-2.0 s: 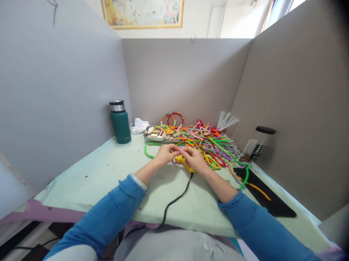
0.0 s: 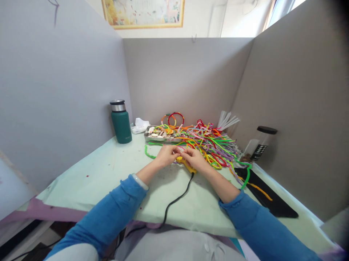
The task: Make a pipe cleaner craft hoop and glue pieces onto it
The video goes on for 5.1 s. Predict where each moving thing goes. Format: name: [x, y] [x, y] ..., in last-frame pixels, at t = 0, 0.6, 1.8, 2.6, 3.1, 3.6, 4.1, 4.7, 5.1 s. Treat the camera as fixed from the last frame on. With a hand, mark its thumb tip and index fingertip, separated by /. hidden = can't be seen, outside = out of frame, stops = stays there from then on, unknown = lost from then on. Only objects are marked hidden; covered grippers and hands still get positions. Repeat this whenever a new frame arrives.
yellow hot glue gun: [185, 162] [185, 162] [185, 162] [185, 162] [185, 162] [185, 162] [184, 158] [186, 155] [197, 140]
left hand: [181, 155]/[180, 155] [180, 155]/[180, 156] [181, 154]/[181, 154] [181, 152]/[181, 152] [182, 152]/[182, 151] [181, 151]/[180, 152] [180, 151]/[178, 149] [178, 147]/[177, 148] [178, 148]/[176, 147]
right hand: [180, 153]/[183, 158] [180, 154]/[182, 158] [181, 153]/[182, 158] [182, 153]/[183, 156] [182, 151]/[183, 155] [184, 150]/[185, 155] [181, 161]/[189, 158] [185, 158]/[190, 156] [192, 145]/[193, 145]

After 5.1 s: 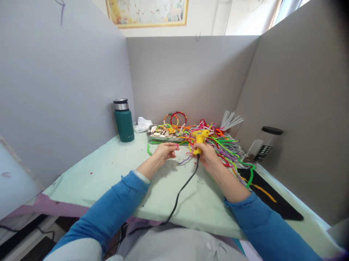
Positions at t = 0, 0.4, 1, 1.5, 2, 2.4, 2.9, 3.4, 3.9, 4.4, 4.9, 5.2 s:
yellow hot glue gun: [200, 140] [194, 144] [194, 142] [192, 144] [192, 145] [192, 144] [187, 153] [183, 164] stops
green pipe cleaner hoop: [154, 149] [154, 149] [154, 149] [154, 149] [154, 149] [154, 149] [161, 150] [165, 147] [171, 142] [180, 143] stops
pink pipe cleaner: [179, 148] [179, 151] [176, 145] [174, 146] [175, 146] [175, 146] [172, 147] [170, 143] [168, 138] [176, 153] stops
left hand: [180, 147]/[178, 146] [178, 146]/[177, 146] [175, 143]/[174, 144] [175, 142]/[172, 143] [175, 143]/[173, 144] [175, 143]/[173, 144] [167, 142]/[165, 144] unknown
right hand: [194, 145]/[195, 144] [191, 151]/[192, 151] [190, 148]/[187, 151] [189, 150]/[189, 159] [188, 151]/[189, 158] [188, 151]/[190, 158] [184, 158]/[189, 157] [183, 155]/[186, 156] [181, 141]/[177, 144] [192, 140]/[191, 141] stops

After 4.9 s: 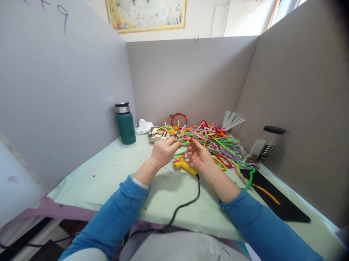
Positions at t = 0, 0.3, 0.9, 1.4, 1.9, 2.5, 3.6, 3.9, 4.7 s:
green pipe cleaner hoop: [182, 145] [182, 145] [182, 145] [184, 145] [186, 143] [170, 149] [169, 142] [169, 140] [168, 146]
pink pipe cleaner: [178, 154] [179, 155] [183, 154] [184, 154] [184, 149] [181, 154] [180, 144] [172, 148] [169, 150]
left hand: [179, 146]/[182, 147] [180, 146]/[182, 147] [179, 141]/[180, 143] [183, 145]/[182, 148] [183, 147]/[181, 145] [167, 150]/[167, 151] [164, 143]/[163, 143] [164, 142]/[164, 143] [165, 150]/[164, 151]
right hand: [194, 140]/[193, 142] [194, 141]/[193, 142] [196, 140]/[195, 141] [194, 140]/[193, 141] [196, 139]/[196, 140] [195, 149]/[193, 152] [196, 144]/[197, 151] [184, 151]/[179, 153] [223, 131]/[213, 137]

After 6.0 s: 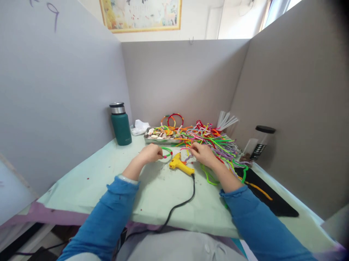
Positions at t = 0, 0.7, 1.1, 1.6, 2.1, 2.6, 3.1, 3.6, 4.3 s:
pink pipe cleaner: [181, 150] [174, 154] [185, 153] stops
right hand: [191, 150]/[191, 151] [181, 154]/[182, 155] [200, 142]/[200, 148] [221, 145]/[220, 143] [216, 148]/[215, 147] [203, 151]/[202, 151] [203, 145]/[201, 145] [217, 146]/[217, 146] [227, 152]/[227, 149]

